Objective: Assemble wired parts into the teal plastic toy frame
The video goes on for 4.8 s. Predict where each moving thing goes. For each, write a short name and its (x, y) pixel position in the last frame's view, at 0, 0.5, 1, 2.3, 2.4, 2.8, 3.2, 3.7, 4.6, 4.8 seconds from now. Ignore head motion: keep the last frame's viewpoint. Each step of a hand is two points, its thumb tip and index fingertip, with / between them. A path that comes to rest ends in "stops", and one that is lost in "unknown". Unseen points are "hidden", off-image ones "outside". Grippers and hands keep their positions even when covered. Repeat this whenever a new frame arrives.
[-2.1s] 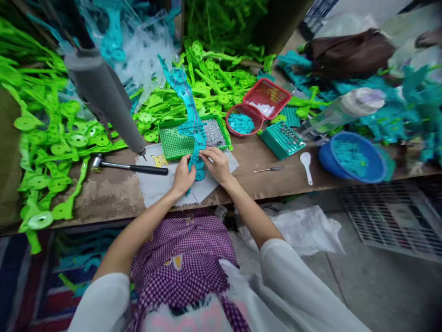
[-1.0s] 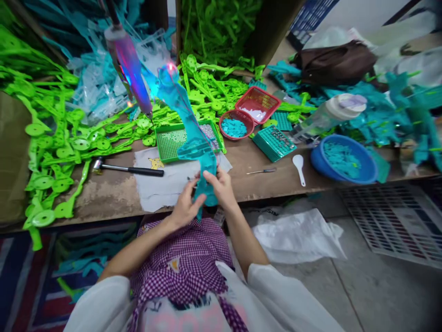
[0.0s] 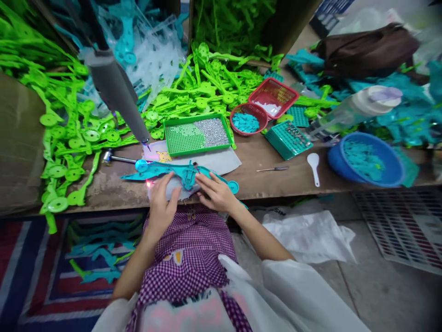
thin wire with LED lights: (153, 185) (157, 193) (152, 192) (184, 217) (189, 201) (255, 174) (251, 176) (256, 175) stops
left hand: (177, 187)/(174, 173) (198, 179)/(197, 176) (189, 185)/(190, 180) (185, 232)/(187, 229) (184, 209)/(185, 194) (193, 171)/(194, 172) (180, 161)/(179, 163) (165, 151)/(164, 154) (189, 200)/(184, 197) (201, 203)/(190, 200)
right hand: (201, 192)/(189, 180) (203, 184)/(198, 176) (203, 182)/(198, 179) (188, 219)/(187, 218) (199, 206)/(202, 214) (286, 158)/(276, 169) (320, 164)/(306, 169) (203, 188)/(204, 169) (206, 205)/(199, 196) (212, 220)/(204, 199)

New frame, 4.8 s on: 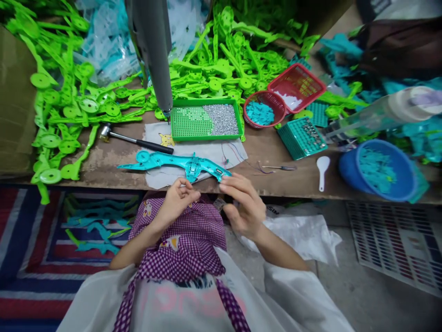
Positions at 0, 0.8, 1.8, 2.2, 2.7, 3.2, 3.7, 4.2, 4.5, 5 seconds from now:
left hand: (201, 191)/(190, 187) (202, 205)/(201, 202) (204, 193)/(208, 181) (200, 200)/(207, 187) (165, 178)/(162, 171) (185, 169)/(182, 167) (191, 166)/(189, 155) (191, 166)/(189, 156) (196, 174)/(191, 156) (196, 173)/(186, 175)
right hand: (212, 211)/(206, 188) (204, 198)/(194, 192) (238, 142)/(232, 145) (207, 163)/(203, 164) (203, 170)/(200, 170) (206, 172)/(203, 173) (204, 172)/(206, 175) (202, 175)/(203, 172) (204, 171)/(204, 173) (204, 179)/(204, 176)

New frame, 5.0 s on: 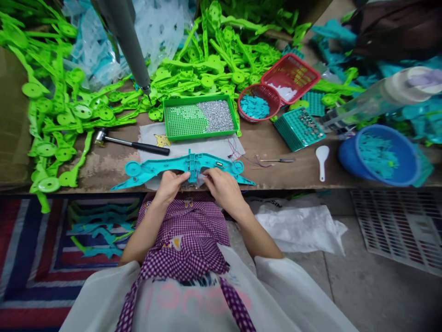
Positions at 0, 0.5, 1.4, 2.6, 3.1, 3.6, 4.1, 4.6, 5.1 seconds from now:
thin red wire lead: hidden hidden hidden (176, 166) (177, 164) (127, 165) (133, 168) (133, 167) (119, 164)
left hand: (193, 174)/(184, 176) (195, 174)/(188, 173) (186, 176)/(186, 178) (180, 157)/(177, 159) (178, 160)/(175, 162) (116, 163)/(113, 165) (120, 165)/(118, 168) (122, 163)/(120, 165) (86, 158)/(89, 167)
right hand: (202, 179)/(202, 176) (201, 176)/(200, 175) (197, 167)/(197, 168) (197, 169)/(198, 165) (196, 170)/(197, 166) (209, 171)/(206, 159) (226, 162)/(228, 161) (226, 159)/(226, 159) (206, 140)/(206, 141)

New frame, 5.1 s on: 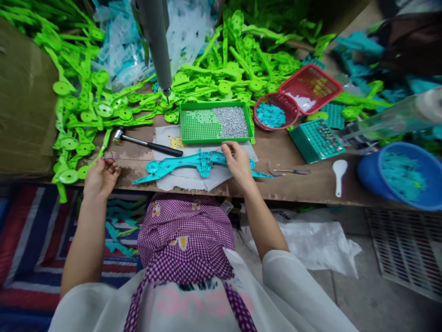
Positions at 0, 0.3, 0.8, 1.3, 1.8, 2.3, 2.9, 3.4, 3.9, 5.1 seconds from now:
teal plastic toy frame: (203, 162) (205, 165) (210, 168) (205, 166) (204, 164) (198, 167) (198, 167) (198, 167) (198, 167) (206, 166)
thin red wire lead: (135, 161) (130, 170) (136, 166) (124, 174) stops
small black-handled hammer: (148, 145) (148, 145) (148, 145) (148, 145) (148, 145) (148, 145) (148, 145) (148, 145) (146, 146) (136, 126)
green plastic arm with disc: hidden hidden hidden hidden (118, 119) (166, 145) (266, 141) (271, 108) stops
green plastic arm with disc: (95, 160) (95, 160) (95, 160) (95, 160) (95, 160) (95, 160) (95, 160) (95, 160) (95, 160) (86, 156)
left hand: (104, 153)/(105, 162) (110, 172)/(110, 170) (120, 165)/(125, 165) (110, 112)/(95, 99) (127, 115)/(117, 111) (172, 180)/(161, 165) (34, 157)/(18, 147) (71, 154)/(74, 149) (77, 160)/(75, 158) (90, 171)/(88, 168)
right hand: (221, 144)/(220, 145) (218, 155)/(217, 157) (222, 160)/(223, 161) (192, 178)/(188, 177) (190, 181)/(185, 180) (164, 162)/(164, 151) (256, 151)/(260, 144) (215, 144)/(219, 134) (169, 156)/(172, 152) (176, 171)/(172, 162)

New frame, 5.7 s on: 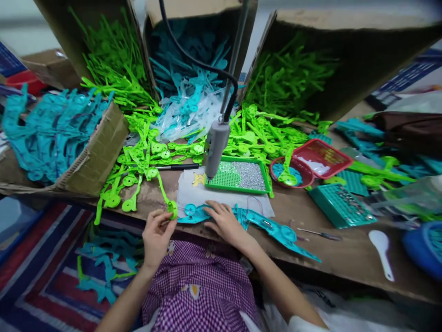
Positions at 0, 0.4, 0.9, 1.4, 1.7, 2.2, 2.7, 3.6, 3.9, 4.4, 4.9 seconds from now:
teal plastic toy frame: (240, 218) (237, 220) (238, 217) (246, 223) (244, 227) (247, 216) (243, 214) (244, 218) (243, 217) (236, 216) (235, 213)
thin red wire lead: (166, 207) (176, 208) (181, 193) (193, 207) (196, 206) (194, 206) (194, 205) (199, 207) (195, 207) (218, 192) (225, 201)
green plastic arm with disc: (167, 200) (158, 191) (162, 199) (186, 197) (186, 197) (179, 198) (184, 195) (186, 197) (182, 199) (184, 198) (180, 193)
left hand: (174, 218)/(171, 214) (169, 208)/(163, 204) (172, 223)/(170, 216) (188, 214)/(193, 210) (190, 217)/(192, 203) (189, 223)/(184, 212) (186, 221)/(179, 209) (186, 221)/(178, 205) (185, 221)/(178, 207) (190, 214)/(188, 207) (225, 206)/(221, 207)
right hand: (203, 220)/(198, 210) (190, 206)/(188, 206) (191, 197)/(192, 201) (237, 219)/(255, 213) (202, 205)/(198, 201) (198, 202)/(198, 205) (199, 206)/(199, 209) (203, 204)/(202, 208) (200, 205)/(199, 209) (237, 179)/(234, 182) (240, 202)/(231, 202)

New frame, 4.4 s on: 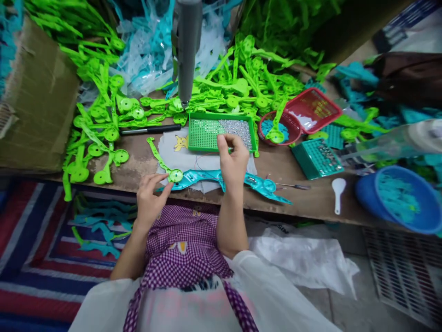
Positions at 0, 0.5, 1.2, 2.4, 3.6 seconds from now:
thin red wire lead: (200, 155) (209, 165) (174, 207) (156, 180) (156, 150)
left hand: (170, 182)/(168, 174) (208, 170)/(204, 171) (167, 207)/(171, 204) (158, 187)/(156, 182) (154, 158)/(155, 142)
right hand: (222, 139)/(218, 142) (224, 164)/(214, 165) (178, 216)/(185, 222) (152, 184)/(159, 184) (157, 149)/(159, 151)

